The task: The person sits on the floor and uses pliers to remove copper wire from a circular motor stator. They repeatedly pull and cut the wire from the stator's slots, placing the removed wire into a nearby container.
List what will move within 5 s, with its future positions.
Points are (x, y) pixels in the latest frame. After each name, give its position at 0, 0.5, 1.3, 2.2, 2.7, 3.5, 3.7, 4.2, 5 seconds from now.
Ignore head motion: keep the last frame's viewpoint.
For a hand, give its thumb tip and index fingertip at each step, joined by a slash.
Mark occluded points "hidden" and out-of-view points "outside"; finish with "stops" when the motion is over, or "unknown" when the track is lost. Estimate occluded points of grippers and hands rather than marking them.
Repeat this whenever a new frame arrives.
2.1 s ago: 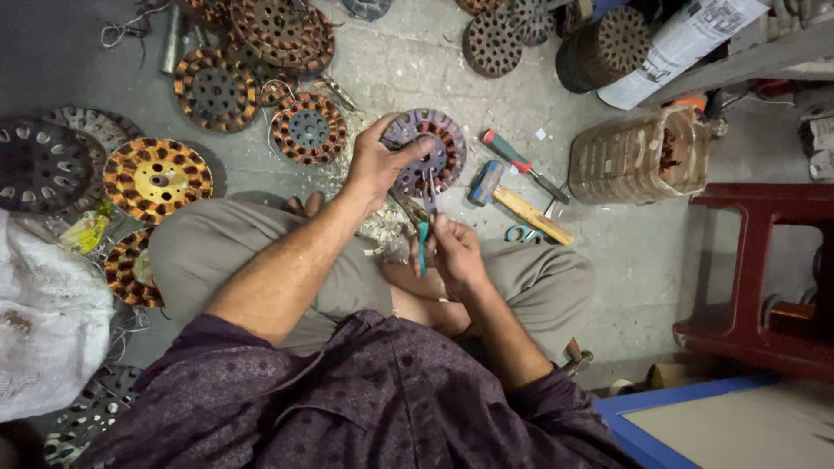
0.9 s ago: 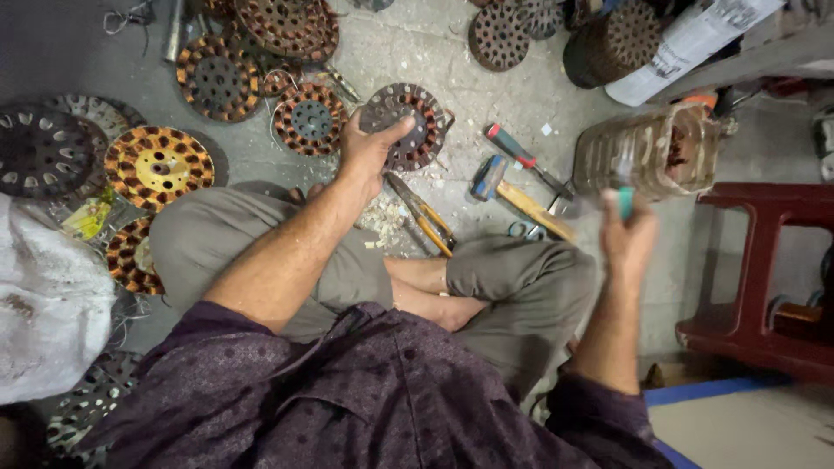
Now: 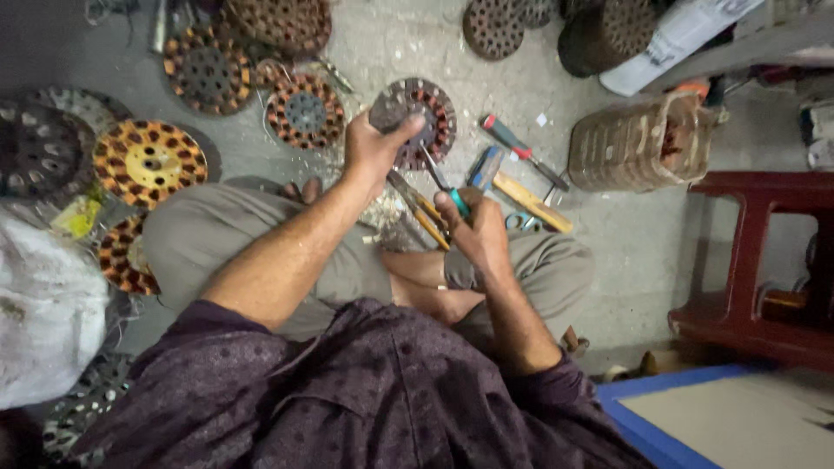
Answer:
gray slotted motor stator: (412, 124) (421, 130) (433, 145) (405, 123) (405, 119) (435, 141) (437, 152) (440, 154) (406, 114)
teal-handled pliers: (446, 190) (431, 201) (456, 257) (576, 191) (445, 193) (437, 223) (438, 236) (451, 258) (676, 177)
left hand: (421, 119)/(411, 104) (427, 128)/(420, 113) (443, 157)/(427, 137) (415, 119)/(405, 101) (412, 114)/(399, 101) (436, 135)/(438, 116) (438, 148)/(446, 128) (448, 171)/(439, 145) (409, 108)/(404, 101)
right hand: (440, 199)/(451, 216) (446, 193)/(436, 221) (477, 242)/(463, 275) (561, 191)/(553, 199) (440, 206)/(441, 219) (453, 210)/(443, 246) (451, 223)/(448, 261) (463, 255)/(452, 277) (661, 183)/(676, 191)

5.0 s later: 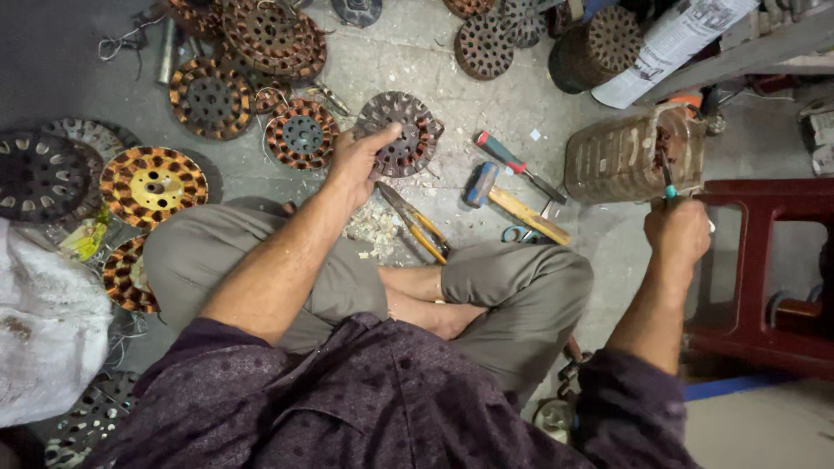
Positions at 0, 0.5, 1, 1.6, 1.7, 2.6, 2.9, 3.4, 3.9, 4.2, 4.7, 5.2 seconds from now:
gray slotted motor stator: (396, 133) (397, 132) (413, 137) (433, 165) (433, 173) (385, 130) (389, 132) (396, 130) (406, 131) (416, 138) (433, 158) (412, 142)
teal-handled pliers: (670, 186) (449, 210) (431, 219) (432, 242) (431, 250) (687, 189) (639, 190) (438, 211) (436, 201) (436, 207) (442, 238) (446, 295)
left hand: (399, 127)/(394, 120) (404, 128)/(363, 122) (418, 137)/(413, 121) (433, 165)/(436, 151) (436, 172)/(442, 154) (395, 130)/(367, 116) (401, 131)/(375, 114) (405, 129)/(367, 115) (414, 133)/(399, 112) (419, 139)/(411, 116) (430, 156)/(435, 132) (420, 148)/(402, 127)
right hand: (655, 193)/(671, 201) (446, 222)/(440, 226) (441, 208)/(431, 236) (453, 227)/(444, 264) (447, 234)/(443, 274) (658, 194)/(674, 198) (620, 189)/(640, 191) (436, 222)/(436, 230) (434, 205)/(428, 223) (444, 203)/(433, 226) (455, 229)/(447, 261) (468, 288)/(460, 311)

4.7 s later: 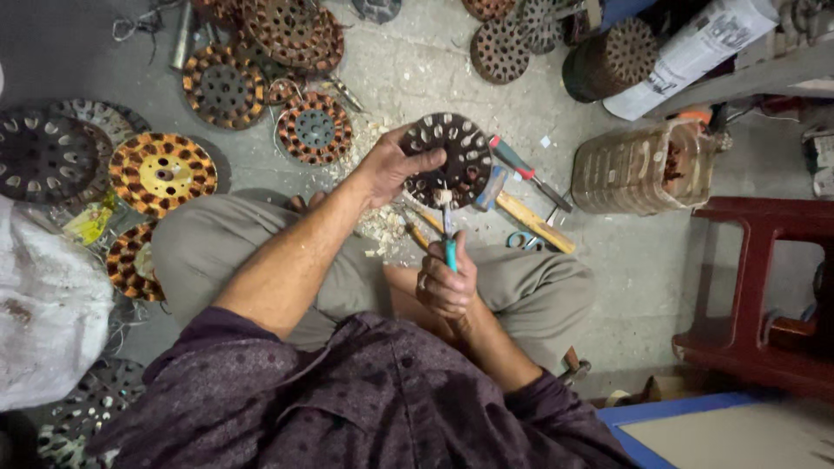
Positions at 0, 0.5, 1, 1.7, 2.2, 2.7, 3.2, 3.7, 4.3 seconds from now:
gray slotted motor stator: (444, 160) (423, 143) (403, 126) (408, 126) (419, 136) (433, 142) (439, 154) (448, 187) (436, 195)
teal-handled pliers: (450, 242) (450, 299) (687, 205) (454, 207) (452, 209) (443, 216) (440, 225) (435, 264) (426, 277)
left hand: (442, 159)/(448, 134) (431, 149)/(413, 127) (409, 121)/(385, 110) (415, 124)/(398, 111) (428, 135)/(418, 115) (436, 144)/(430, 122) (443, 156)/(436, 135) (444, 182)/(456, 163) (429, 182)/(453, 166)
right hand: (463, 233)/(454, 266) (473, 294)/(463, 317) (673, 213)/(697, 216) (450, 218)/(447, 227) (444, 212)/(445, 230) (455, 213)/(445, 241) (457, 219)/(446, 252) (452, 249)/(445, 291) (444, 255)/(440, 305)

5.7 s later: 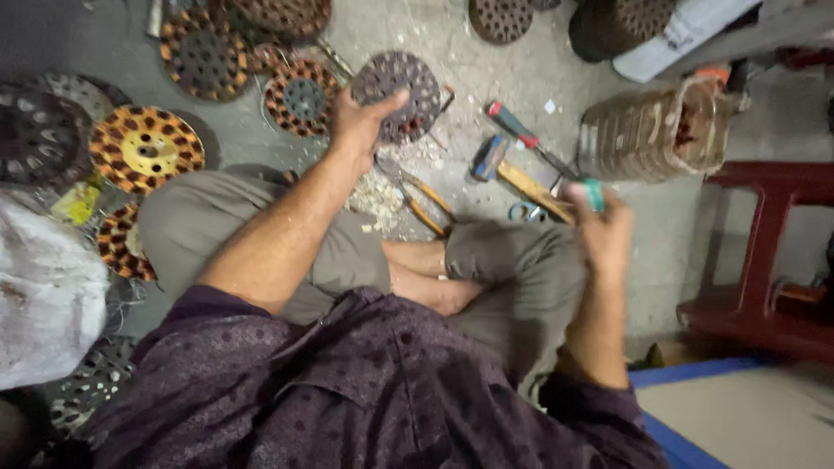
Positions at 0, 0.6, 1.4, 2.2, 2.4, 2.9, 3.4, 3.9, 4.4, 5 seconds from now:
gray slotted motor stator: (396, 96) (402, 94) (418, 108) (438, 139) (440, 145) (418, 124) (404, 103) (402, 102) (407, 100) (428, 113)
teal-handled pliers: (590, 189) (443, 180) (435, 183) (435, 229) (438, 237) (414, 275) (729, 166) (532, 190) (443, 185) (437, 197)
small copper wire coil: hidden (421, 128) (424, 142) (434, 180) (435, 189) (598, 142) (745, 100) (539, 116) stops
left hand: (407, 100)/(365, 83) (413, 96)/(391, 75) (427, 108)/(414, 86) (426, 131)/(443, 115) (427, 133)/(449, 118) (426, 106)/(416, 93) (405, 98)/(387, 86) (410, 100)/(373, 83) (416, 96)/(397, 76) (428, 116)/(423, 86)
right hand: (574, 192)/(572, 195) (436, 189)/(439, 205) (431, 178)/(429, 206) (451, 208)/(443, 254) (454, 210)/(446, 252) (429, 275)/(432, 284) (706, 167)/(721, 169) (520, 199)/(518, 200) (436, 197)/(440, 210) (454, 191)/(445, 217)

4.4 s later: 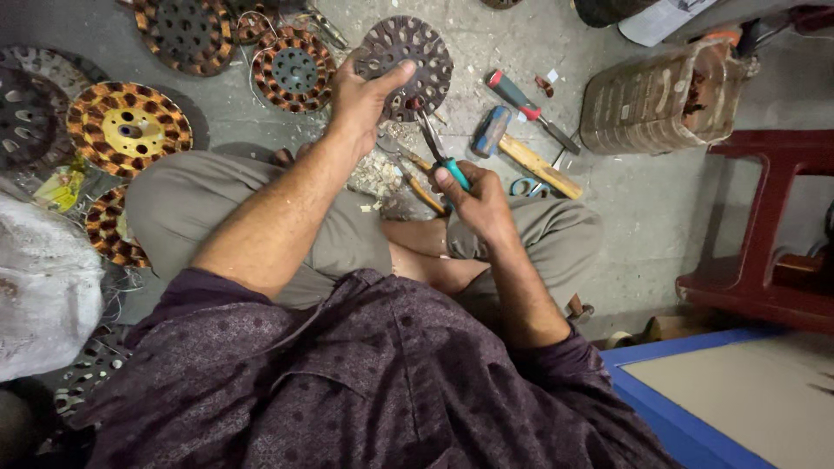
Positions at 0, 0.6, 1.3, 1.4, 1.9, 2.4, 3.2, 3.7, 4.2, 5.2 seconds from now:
gray slotted motor stator: (404, 69) (427, 84) (428, 95) (429, 104) (386, 84) (371, 79) (306, 47) (8, 61) outside outside
teal-handled pliers: (443, 160) (438, 173) (431, 173) (431, 177) (527, 175) (721, 142) (505, 160) (503, 160) (507, 158) (504, 169)
left hand: (414, 64)/(392, 43) (427, 86)/(420, 54) (435, 101)/(428, 73) (437, 115)/(426, 83) (397, 64)/(379, 57) (375, 49)/(337, 48) (273, 19)/(256, 17) outside (82, 64)/(57, 46) outside
right hand: (437, 172)/(440, 186) (455, 166)/(446, 194) (445, 170)/(441, 201) (416, 182)/(430, 193) (511, 176)/(524, 179) (718, 151)/(740, 140) (496, 174)/(521, 175) (491, 173)/(509, 171) (495, 169)/(519, 158) (433, 166)/(441, 145)

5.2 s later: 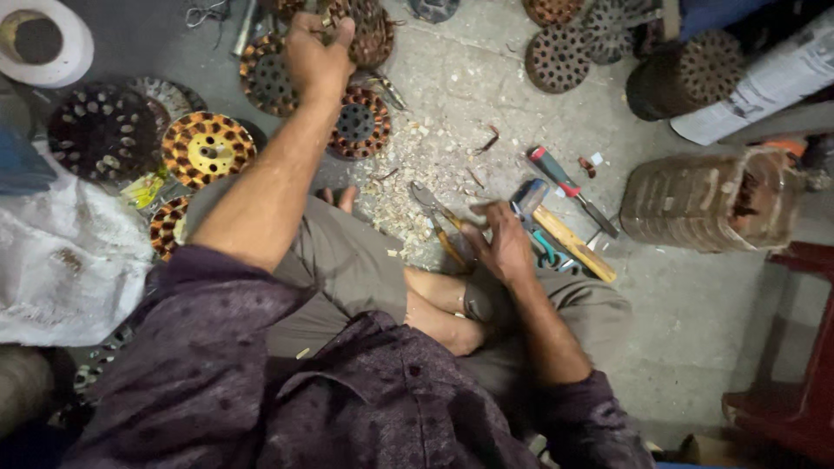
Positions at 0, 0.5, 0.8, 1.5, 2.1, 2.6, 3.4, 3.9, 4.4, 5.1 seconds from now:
yellow-handled cutting pliers: (440, 221) (440, 221) (440, 221) (440, 221) (441, 218) (455, 202) (458, 188) stops
small copper-wound stator: (354, 26) (454, 177) (427, 193) (425, 179) (431, 139) stops
left hand: (354, 8)/(332, 19) (437, 188)/(421, 173) (437, 191)/(429, 159) (439, 180)/(432, 150) (440, 151)/(431, 129) (433, 153)/(436, 122) (438, 156)/(440, 129) (434, 156)/(441, 129) (431, 159)/(439, 129) (428, 156)/(435, 126)
right hand: (462, 227)/(475, 209) (480, 184)/(486, 196) (460, 199)/(474, 209) (399, 156)/(406, 127) (443, 244)/(453, 226) (443, 220)/(442, 207) (448, 206)/(452, 195) (428, 189)/(453, 209) (438, 190)/(466, 201) (447, 213)/(450, 209)

